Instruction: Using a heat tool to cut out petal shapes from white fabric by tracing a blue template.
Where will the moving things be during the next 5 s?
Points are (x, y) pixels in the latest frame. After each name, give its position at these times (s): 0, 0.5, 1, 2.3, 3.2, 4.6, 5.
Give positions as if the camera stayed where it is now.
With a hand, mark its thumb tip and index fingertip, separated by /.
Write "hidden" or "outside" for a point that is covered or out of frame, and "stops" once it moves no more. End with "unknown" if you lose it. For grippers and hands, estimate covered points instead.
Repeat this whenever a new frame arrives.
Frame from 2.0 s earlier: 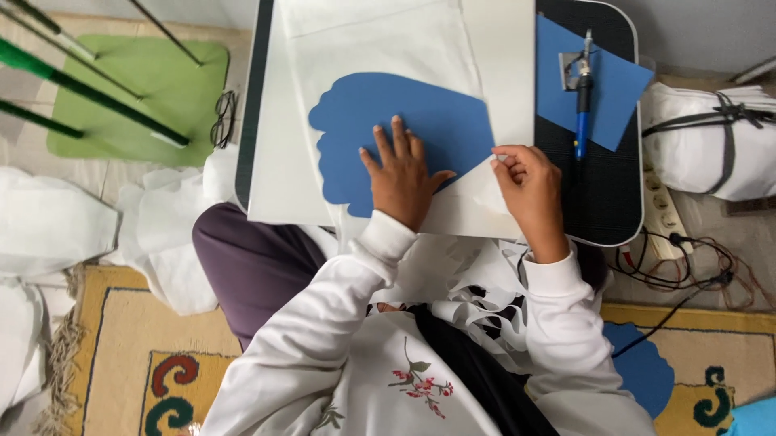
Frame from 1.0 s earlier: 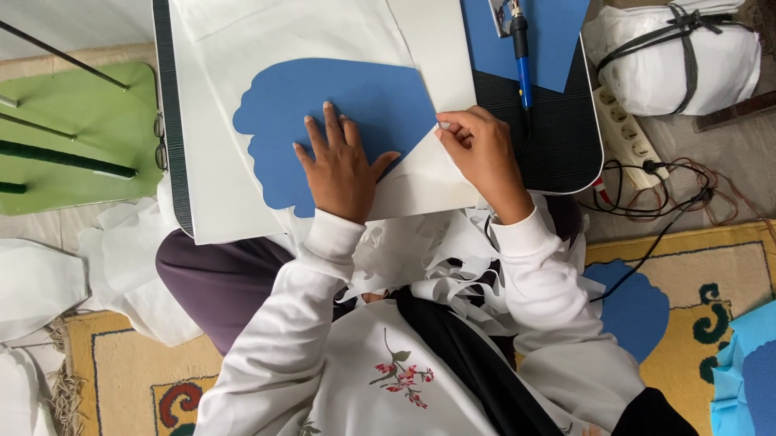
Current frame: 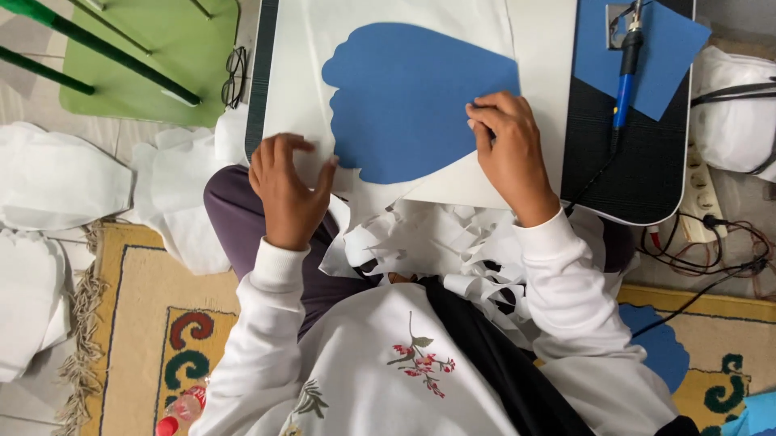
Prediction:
blue soldering iron: (628, 69) (628, 69) (628, 69) (628, 69) (628, 69) (532, 238) (491, 225)
left hand: (340, 161)/(313, 147) (343, 170)/(320, 139) (337, 174)/(332, 149) (370, 157)/(406, 129) (357, 156)/(474, 114) (360, 153)/(461, 113) (359, 159)/(457, 109)
right hand: (473, 120)/(465, 111) (471, 119)/(464, 110) (470, 119)/(463, 109) (480, 120)/(472, 109) (673, 52)/(651, 25) (487, 237)/(497, 220) (439, 225)/(449, 212)

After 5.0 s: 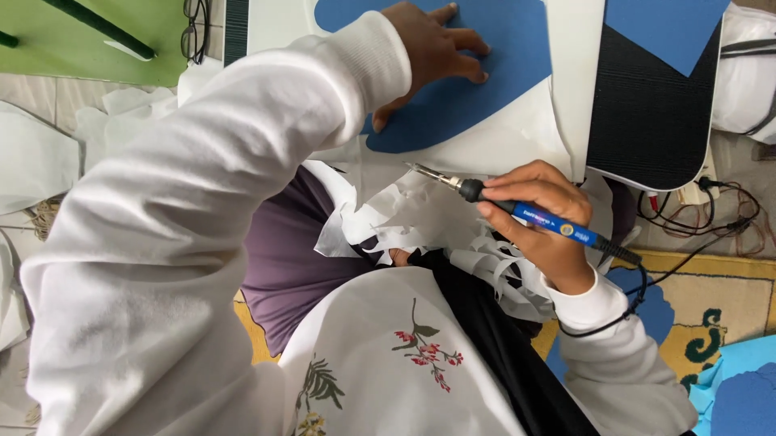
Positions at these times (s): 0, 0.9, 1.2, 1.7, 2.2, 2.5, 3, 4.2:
blue soldering iron: (524, 211) (505, 185) (507, 169) (517, 158) (529, 152) (535, 149) (546, 145) (568, 136)
left hand: (370, 132)/(486, 76) (374, 129)/(483, 75) (361, 125)/(481, 78) (357, 125)/(481, 80) (358, 125)/(482, 85) (357, 126)/(479, 86) (355, 128)/(476, 90) (353, 131)/(474, 97)
right hand: (474, 210)/(489, 197) (458, 183)/(469, 171) (460, 170)/(467, 156) (467, 163)/(477, 150) (483, 157)/(490, 144) (489, 155)/(497, 142) (500, 151)/(507, 138) (526, 142)/(534, 132)

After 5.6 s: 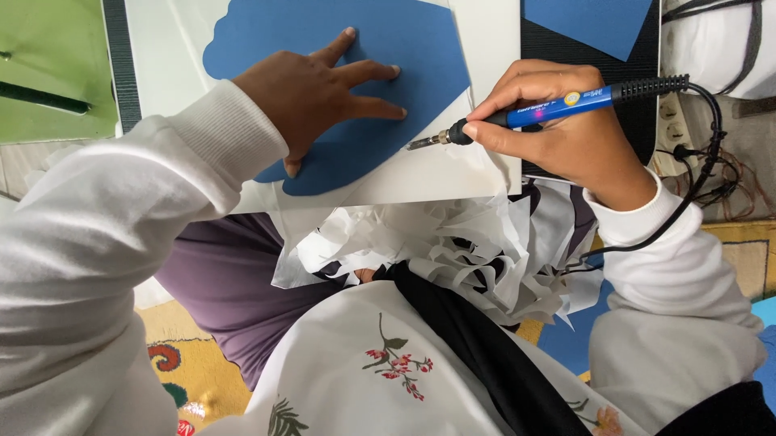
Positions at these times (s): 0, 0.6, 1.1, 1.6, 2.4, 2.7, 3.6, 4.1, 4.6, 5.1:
blue soldering iron: (524, 116) (531, 111) (540, 100) (551, 86) (570, 64) (578, 51) (593, 26) (601, 14) (607, 12) outside
left hand: (276, 159)/(400, 110) (280, 162)/(403, 116) (280, 163)/(402, 119) (280, 163)/(404, 117) (280, 161)/(404, 118) (279, 161)/(404, 118) (280, 163)/(402, 119) (282, 163)/(403, 120) (282, 162)/(404, 120) (283, 178)/(405, 114)
right hand: (469, 134)/(473, 122) (477, 127)/(481, 116) (485, 117)/(492, 106) (494, 104)/(503, 94) (511, 82)/(519, 73) (520, 72)/(529, 61) (538, 50)/(543, 35) (543, 40)/(553, 26) (551, 36)/(557, 22) outside

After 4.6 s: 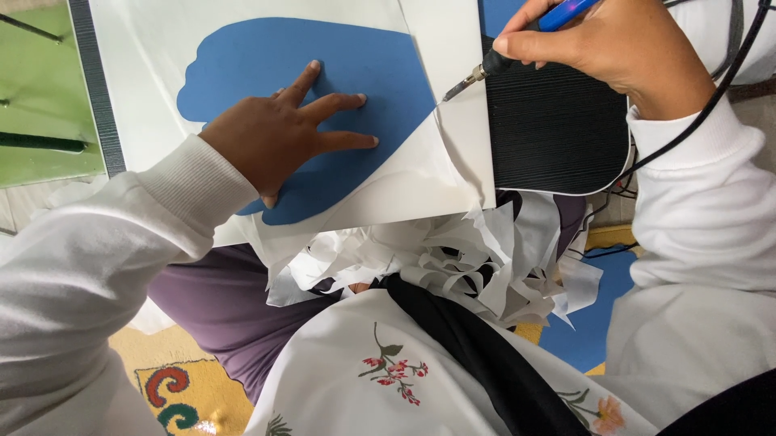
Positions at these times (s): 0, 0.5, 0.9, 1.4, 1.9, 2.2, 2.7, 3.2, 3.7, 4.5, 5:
blue soldering iron: (549, 19) outside outside outside outside outside outside outside outside outside outside
left hand: (259, 189)/(372, 138) (262, 204)/(371, 132) (257, 206)/(356, 130) (259, 203)/(342, 144) (288, 172)/(332, 140) (290, 176)/(334, 143) stops
right hand: (498, 48)/(504, 33) outside outside outside outside outside outside outside outside outside outside

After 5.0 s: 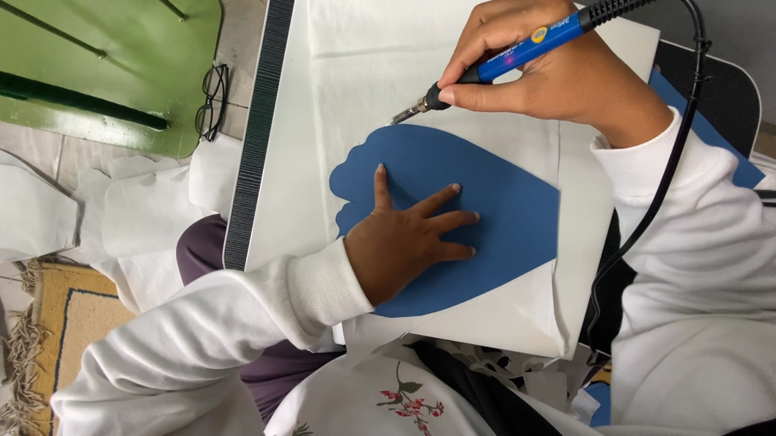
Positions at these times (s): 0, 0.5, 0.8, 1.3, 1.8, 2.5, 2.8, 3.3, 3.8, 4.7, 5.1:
blue soldering iron: (500, 64) (506, 66) (508, 69) (518, 80) (531, 87) (549, 96) (555, 98) (560, 102) (569, 110) (587, 121) (596, 129)
left hand: (417, 270)/(472, 253) (417, 267)/(471, 251) (414, 264)/(469, 251) (411, 260)/(469, 248) (413, 259)/(468, 246) (413, 256)/(468, 243) (413, 256)/(467, 243) (409, 254)/(466, 242) (395, 248)/(465, 240) (380, 263)/(465, 239) (373, 270)/(465, 239)
right hand: (443, 100)/(450, 85) (449, 99)/(457, 84) (452, 103)/(460, 88) (464, 110)/(470, 96) (476, 112)/(482, 98) (489, 120)/(497, 106) (493, 121)/(504, 106) (498, 124)/(509, 109) (508, 129)/(517, 113) (524, 137)/(536, 123) (531, 142)/(544, 129)

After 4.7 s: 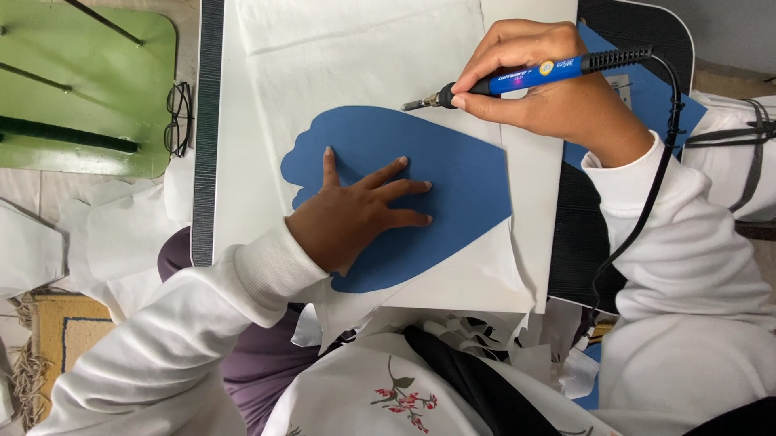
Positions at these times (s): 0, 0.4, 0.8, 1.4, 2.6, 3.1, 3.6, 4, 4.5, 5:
blue soldering iron: (509, 81) (518, 87) (527, 93) (539, 105) (570, 123) (583, 127) (596, 132) (609, 137) (620, 141) (628, 146)
left hand: (349, 252)/(427, 218) (344, 260)/(427, 218) (342, 263)/(428, 217) (333, 267)/(425, 221) stops
right hand: (455, 106)/(462, 90) (463, 110)/(471, 95) (471, 114)/(479, 101) (483, 123)/(491, 112) (512, 135)/(521, 127) (526, 139)/(538, 130) (536, 144)/(549, 132) (553, 133)/(559, 129) (564, 136)/(569, 134) (572, 140)/(577, 137)

